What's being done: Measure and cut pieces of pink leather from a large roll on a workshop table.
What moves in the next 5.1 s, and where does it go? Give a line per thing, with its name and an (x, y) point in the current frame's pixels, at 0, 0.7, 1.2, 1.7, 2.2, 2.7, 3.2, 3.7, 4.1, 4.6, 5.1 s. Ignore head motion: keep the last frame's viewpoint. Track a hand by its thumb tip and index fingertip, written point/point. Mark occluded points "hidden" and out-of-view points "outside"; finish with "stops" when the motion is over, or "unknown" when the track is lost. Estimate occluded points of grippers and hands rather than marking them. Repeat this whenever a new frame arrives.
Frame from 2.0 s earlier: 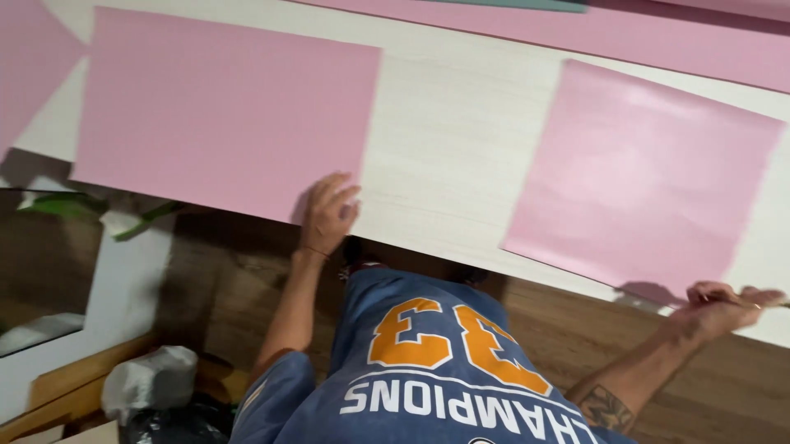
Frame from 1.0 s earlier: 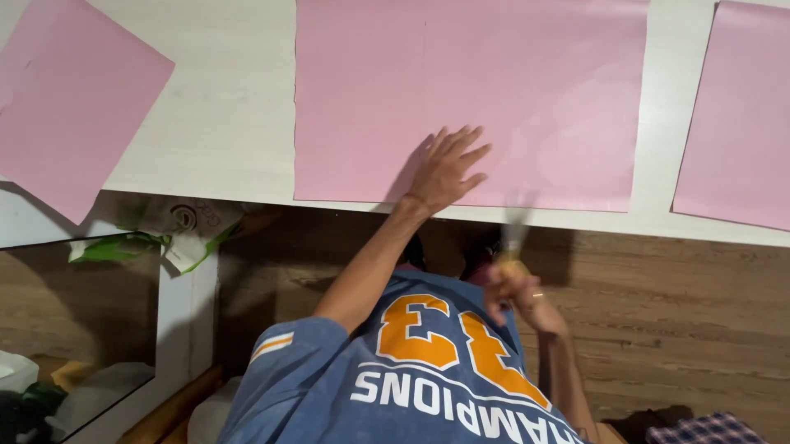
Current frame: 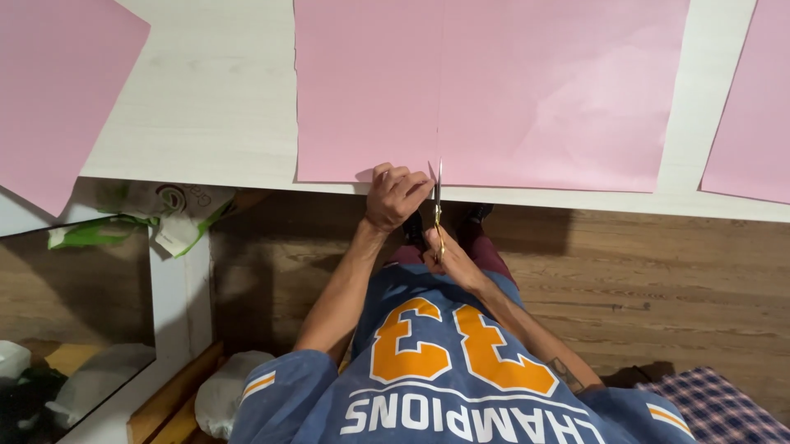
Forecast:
gold-handled scissors: (438, 211) (438, 210) (438, 209) (436, 196) (437, 187) (436, 186) (435, 176) (432, 178) (429, 179) (441, 188) (440, 180)
large pink leather sheet: (486, 74) (486, 74) (486, 74) (481, 74) (481, 77) (480, 79) (477, 81) (479, 86) (483, 87) (494, 94) (495, 90)
left hand: (429, 178)/(428, 184) (430, 178)/(428, 185) (431, 178)/(425, 188) (425, 180)/(425, 191) (421, 180)/(424, 191) (424, 186)/(421, 198) (425, 190)/(419, 201) (424, 201)/(421, 197) (424, 212)/(420, 200) (429, 215)/(423, 215) (428, 212)/(423, 214)
right hand: (434, 229)/(427, 248) (435, 231)/(427, 248) (436, 228)/(429, 245) (434, 211)/(430, 232) (436, 202)/(430, 225) (436, 194)/(431, 221) (434, 187)/(428, 211) (444, 178)/(426, 210) (431, 188)/(421, 213) (439, 202)/(432, 224) (440, 195)/(429, 211)

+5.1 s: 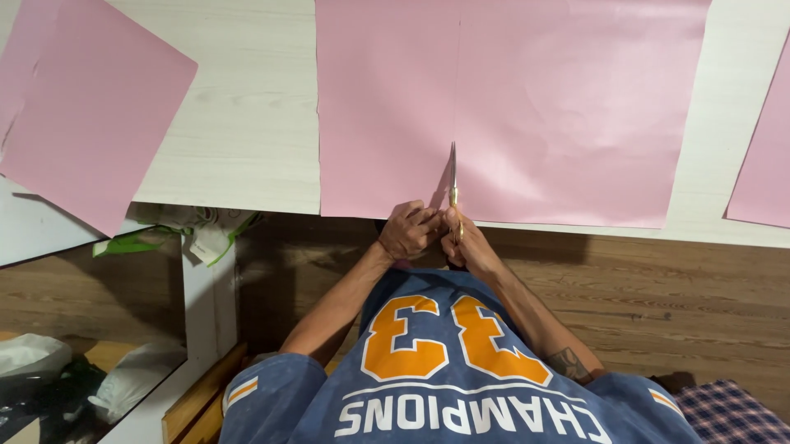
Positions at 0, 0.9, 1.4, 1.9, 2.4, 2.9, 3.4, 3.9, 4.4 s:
gold-handled scissors: (453, 194) (455, 165) (453, 156) (449, 139) (447, 120) (450, 96) (450, 74) (450, 56) (450, 39)
large pink leather sheet: (506, 109) (509, 108) (503, 118) (497, 121) stops
right hand: (452, 208)/(441, 224) (454, 175)/(448, 199) (449, 166)/(442, 191) (447, 151)/(441, 177) (446, 131)/(440, 156) (446, 109)/(443, 139) (444, 85)/(444, 117) (444, 64)/(443, 98) (445, 47)/(444, 80)

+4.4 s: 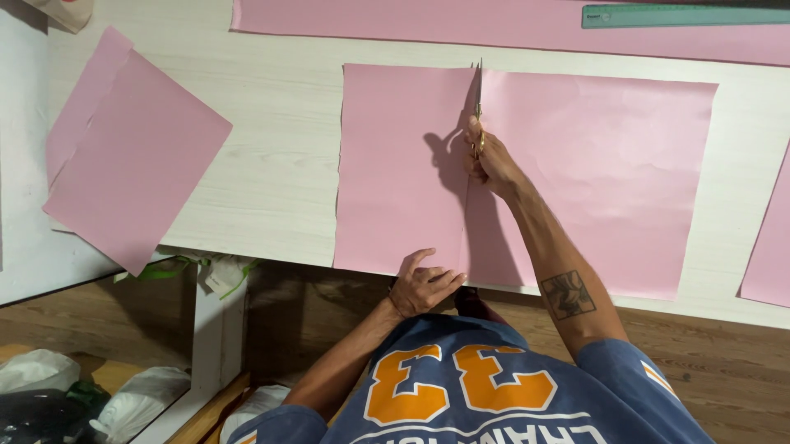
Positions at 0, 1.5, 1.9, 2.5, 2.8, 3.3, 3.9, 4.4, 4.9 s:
gold-handled scissors: (478, 110) (698, 247) outside outside outside outside outside outside outside
large pink leather sheet: (521, 181) (568, 182) (711, 187) outside outside outside outside outside outside
square pink leather sheet: (772, 241) (772, 241) (772, 241) hidden hidden hidden outside outside outside
left hand: (456, 281)/(464, 275) (476, 274)/(484, 262) (561, 271)/(567, 268) (754, 244)/(753, 245) outside outside outside outside outside
right hand: (473, 117)/(471, 144) (658, 250)/(684, 255) outside outside outside outside outside outside outside

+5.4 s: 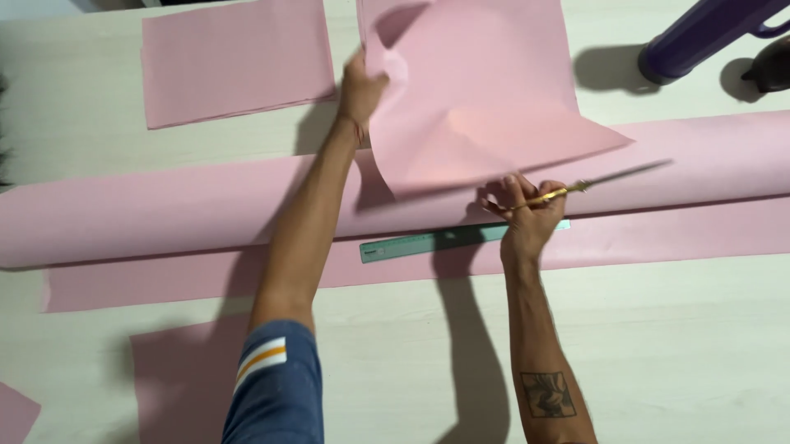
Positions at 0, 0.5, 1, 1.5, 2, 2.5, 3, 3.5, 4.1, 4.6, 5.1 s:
gold-handled scissors: (575, 187) (566, 288) (580, 304) (577, 319) (496, 347) (427, 419) (416, 429) outside stops
large pink leather sheet: (481, 105) (482, 62) (486, 63) (330, 239) stops
narrow pink leather rectangle: (191, 388) (191, 388) (191, 388) (191, 388) (191, 388) (247, 428) (234, 423) (248, 430) (252, 421) (299, 424) (320, 420)
pink leather rectangle: (15, 416) (15, 416) (15, 416) (15, 416) (15, 416) (15, 416) (15, 416) outside (153, 428) (186, 415) (233, 403)
left hand: (385, 84)/(365, 44) (370, 61)/(375, 37) (390, 53)/(367, 3) (407, 89)/(384, 59) (313, 331)/(305, 319) outside/(250, 428) outside/(199, 442) outside outside outside/(146, 427) outside/(144, 421)
right hand: (515, 185)/(541, 192) (504, 288)/(530, 290) (518, 305)/(545, 307) (521, 319)/(545, 319) (491, 363)/(487, 344) (451, 426)/(449, 406) (440, 434)/(446, 410) outside/(330, 435) outside/(314, 435) outside outside/(360, 440)

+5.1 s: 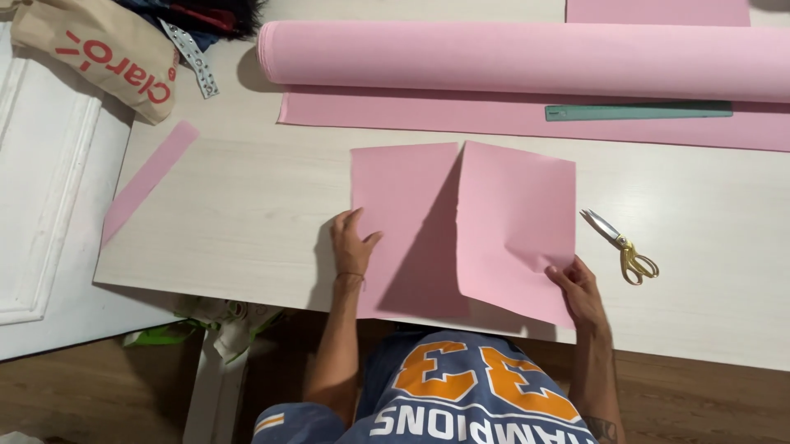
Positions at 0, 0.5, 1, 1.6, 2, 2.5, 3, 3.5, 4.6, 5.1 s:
narrow pink leather rectangle: (516, 232) (478, 234) (464, 234) (522, 226) (486, 244) (487, 219) (479, 212) (479, 223) stops
pink leather rectangle: (405, 229) (410, 232) (401, 242) (421, 234) (359, 234) (356, 217) (352, 208) stops
green plastic ruler: (638, 111) (638, 111) (638, 111) (638, 111) (638, 111) (638, 111) (638, 111) (661, 114) (633, 192) (600, 198)
left hand: (382, 234)/(362, 209) (407, 226)/(405, 213) (400, 229)/(399, 216) (376, 242)/(369, 222) (319, 242)/(307, 228) (339, 234)/(322, 219) (471, 266)/(465, 231) (478, 270)/(465, 233) (508, 262)/(500, 227) (523, 251)/(517, 215)
right hand: (550, 272)/(554, 252) (520, 272)/(522, 256) (498, 273)/(522, 239) (549, 267)/(578, 245) (475, 321)/(464, 280) (512, 290)/(512, 263) (562, 185)/(564, 166) (596, 141)/(593, 121) (573, 181)/(568, 174) (564, 238)/(575, 217)

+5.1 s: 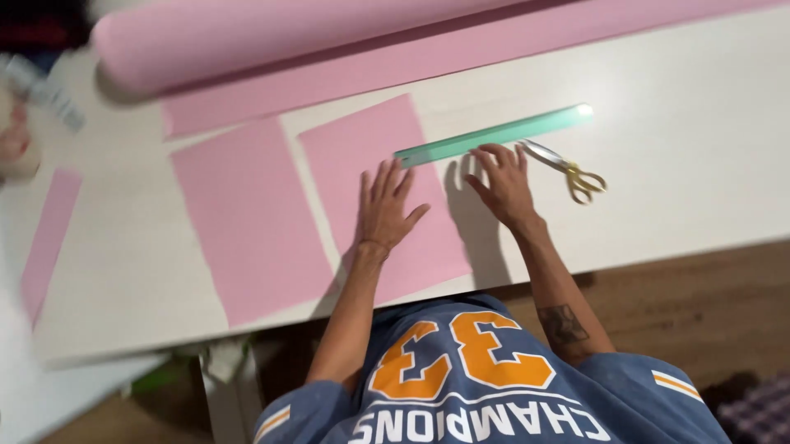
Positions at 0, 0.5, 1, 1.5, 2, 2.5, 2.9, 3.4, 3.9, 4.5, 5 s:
green plastic ruler: (494, 136) (494, 136) (494, 136) (494, 136) (494, 136) (494, 136) (548, 99) (538, 75) stops
red pen: hidden hidden hidden hidden outside (635, 59) (494, 139) (479, 118) (479, 126) stops
left hand: (429, 205)/(412, 168) (445, 203)/(428, 165) (464, 174)/(438, 138) (661, 3)/outside (656, 12)/outside (485, 143)/(462, 114) (476, 170)/(457, 126) (473, 183)/(462, 123) (478, 167)/(461, 108) (477, 163)/(461, 102) (477, 163)/(459, 102)
right hand: (468, 178)/(473, 154) (598, 175)/(622, 156) outside outside outside (630, 69)/(627, 68) (496, 138)/(488, 124) (484, 118)/(476, 102) (485, 127)/(478, 108) (485, 125)/(478, 105) (485, 123)/(481, 101)

